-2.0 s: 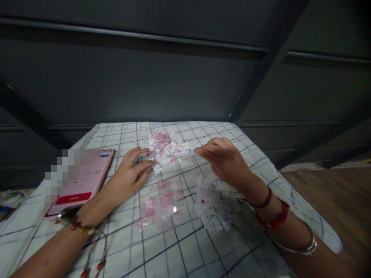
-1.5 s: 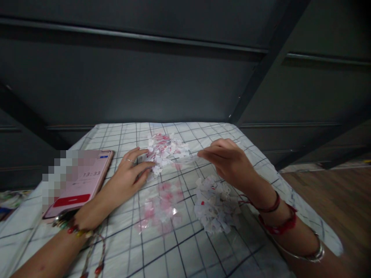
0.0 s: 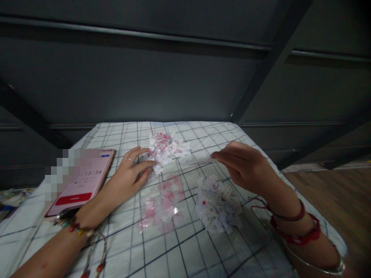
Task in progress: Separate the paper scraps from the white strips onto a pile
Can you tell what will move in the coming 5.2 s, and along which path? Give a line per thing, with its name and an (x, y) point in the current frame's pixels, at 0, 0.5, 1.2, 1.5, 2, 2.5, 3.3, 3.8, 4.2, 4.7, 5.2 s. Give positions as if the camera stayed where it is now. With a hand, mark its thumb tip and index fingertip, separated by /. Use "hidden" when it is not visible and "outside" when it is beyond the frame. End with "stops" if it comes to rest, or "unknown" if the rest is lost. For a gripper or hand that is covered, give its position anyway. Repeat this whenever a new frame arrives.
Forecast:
translucent white plastic strip: (203, 160) (207, 164) (200, 163) (205, 155) (211, 157) (211, 148) (212, 158) (217, 161) (206, 155) (188, 156) (192, 157)
right hand: (227, 159)/(210, 162) (229, 163)/(212, 167) (224, 163)/(205, 166) (229, 153)/(212, 155) (233, 149)/(217, 153) (229, 145)/(215, 147) (230, 148)/(215, 154) (238, 150)/(224, 157) (230, 149)/(214, 153) (207, 155)/(195, 162) (214, 153)/(198, 159)

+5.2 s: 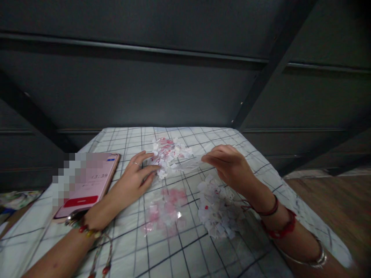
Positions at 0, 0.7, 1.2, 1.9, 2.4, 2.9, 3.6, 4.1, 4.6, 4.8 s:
translucent white plastic strip: (196, 162) (208, 163) (212, 163) (192, 164) (207, 161) (212, 161) (221, 164) (221, 163) (220, 165) (218, 163)
right hand: (217, 158)/(201, 164) (231, 157)/(214, 163) (233, 155)/(218, 160) (202, 170)/(196, 172) (224, 160)/(211, 165) (229, 160)/(217, 166) (237, 160)/(224, 167) (237, 160)/(223, 166) (240, 162)/(224, 169) (237, 160)/(224, 167)

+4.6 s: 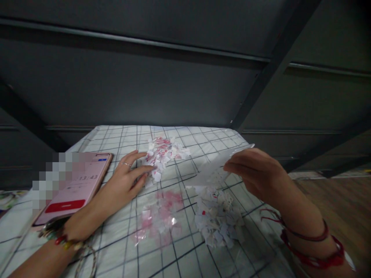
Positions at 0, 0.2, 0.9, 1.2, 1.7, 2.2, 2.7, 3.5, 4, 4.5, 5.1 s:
translucent white plastic strip: (219, 168) (217, 165) (206, 166) (211, 163) (211, 166) (184, 166) (205, 165) (215, 165) (222, 164) stops
left hand: (145, 174)/(154, 170) (146, 173)/(154, 170) (146, 174)/(154, 170) (144, 174)/(153, 170) (144, 175)/(154, 171) (141, 171)/(148, 166) (142, 172)/(148, 169) stops
right hand: (241, 165)/(223, 172) (238, 163)/(223, 170) (224, 165)/(211, 170) (234, 163)/(219, 167) (232, 165)/(217, 170) (196, 179)/(188, 179) (219, 171)/(206, 178) (240, 162)/(221, 169) (245, 161)/(228, 168) stops

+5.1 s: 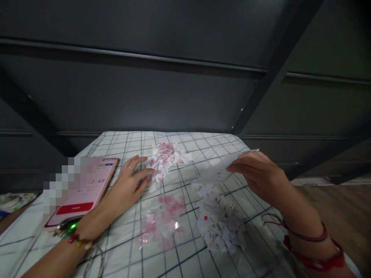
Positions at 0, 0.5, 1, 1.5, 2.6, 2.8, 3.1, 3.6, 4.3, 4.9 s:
translucent white plastic strip: (221, 168) (218, 169) (212, 169) (201, 174) (195, 178) (192, 174) (188, 175) (190, 175) (195, 180) (183, 175)
left hand: (149, 176)/(154, 173) (149, 176)/(155, 173) (149, 176)/(155, 173) (147, 177)/(154, 174) (147, 177)/(154, 174) (148, 177)/(154, 175) (148, 177)/(154, 175) (148, 177)/(154, 175) (148, 178)/(154, 175) (141, 173)/(147, 167)
right hand: (244, 166)/(228, 172) (239, 166)/(224, 171) (231, 170)/(218, 174) (219, 179)/(204, 182) (215, 178)/(200, 185) (213, 176)/(198, 180) (205, 179)/(196, 184) (208, 178)/(195, 183) (216, 179)/(201, 184) (198, 183)/(189, 184)

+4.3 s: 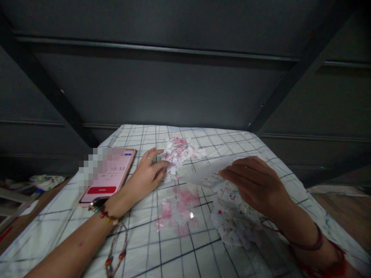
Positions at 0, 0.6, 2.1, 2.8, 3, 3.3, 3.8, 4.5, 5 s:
translucent white plastic strip: (213, 172) (202, 167) (221, 170) (224, 166) (218, 168) (222, 163) (215, 161) (215, 165) (229, 164)
left hand: (164, 168)/(169, 166) (157, 163)/(162, 158) (161, 167)/(166, 163) stops
right hand: (236, 173)/(220, 177) (217, 175)/(207, 176) (239, 173)/(228, 180) (242, 170)/(230, 176) (234, 174)/(224, 176) (241, 165)/(228, 170) (236, 164)/(222, 167) (233, 166)/(223, 171) (254, 160)/(238, 166)

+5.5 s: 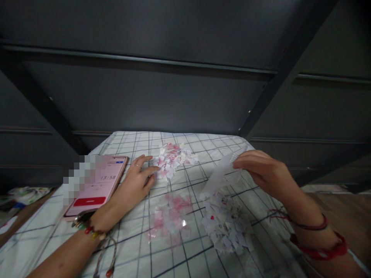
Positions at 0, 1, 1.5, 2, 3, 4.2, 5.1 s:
translucent white plastic strip: (224, 170) (203, 170) (202, 170) (211, 170) (207, 179) (217, 173) (209, 166)
right hand: (248, 165)/(232, 170) (217, 174)/(208, 176) (218, 172)/(208, 175) (229, 169)/(215, 175) (227, 174)/(214, 179) (240, 172)/(225, 178) (233, 167)/(217, 167)

